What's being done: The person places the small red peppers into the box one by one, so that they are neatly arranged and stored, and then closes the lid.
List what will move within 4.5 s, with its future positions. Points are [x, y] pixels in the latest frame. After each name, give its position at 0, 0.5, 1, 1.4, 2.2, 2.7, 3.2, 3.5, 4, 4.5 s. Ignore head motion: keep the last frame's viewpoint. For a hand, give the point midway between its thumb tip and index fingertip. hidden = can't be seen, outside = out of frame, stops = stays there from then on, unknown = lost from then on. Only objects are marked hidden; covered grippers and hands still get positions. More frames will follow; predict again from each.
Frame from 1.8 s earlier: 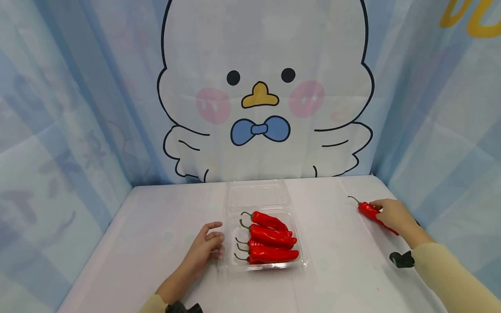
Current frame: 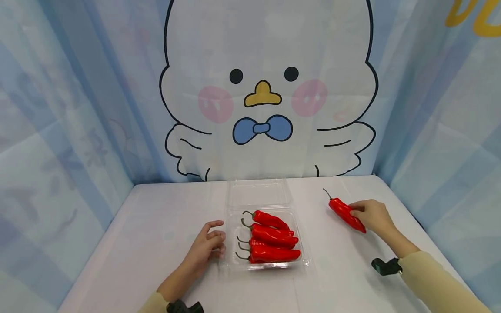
red chili pepper: [346, 214] [337, 213] [328, 213] [316, 213] [291, 214] [276, 219] [271, 228] stops
left hand: [226, 228] [227, 228] [226, 227] [226, 228] [226, 228] [226, 228] [226, 227] [226, 227] [226, 227] [225, 215]
right hand: [351, 210] [341, 208] [332, 207] [320, 208] [294, 208] [281, 212] [274, 222] [274, 221] [282, 211] [295, 204]

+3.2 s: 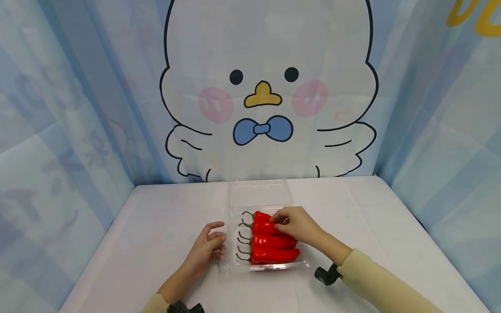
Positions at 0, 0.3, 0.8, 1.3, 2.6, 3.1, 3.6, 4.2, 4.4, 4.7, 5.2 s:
red chili pepper: [272, 229] [271, 229] [271, 228] [271, 228] [271, 228] [271, 228] [271, 228] [271, 228] [271, 225] [271, 212] hidden
clear plastic clamshell box: [267, 236] [267, 236] [267, 236] [267, 236] [266, 234] [265, 238] [264, 238] [264, 239] [264, 234] [263, 220] hidden
left hand: [227, 228] [227, 228] [226, 228] [226, 215] [229, 210] [226, 214] [226, 226] [225, 269] [228, 262] [230, 243] unknown
right hand: [275, 222] [274, 222] [283, 212] [296, 204] [293, 205] [297, 211] [305, 243] [307, 265] [306, 260] [303, 245] unknown

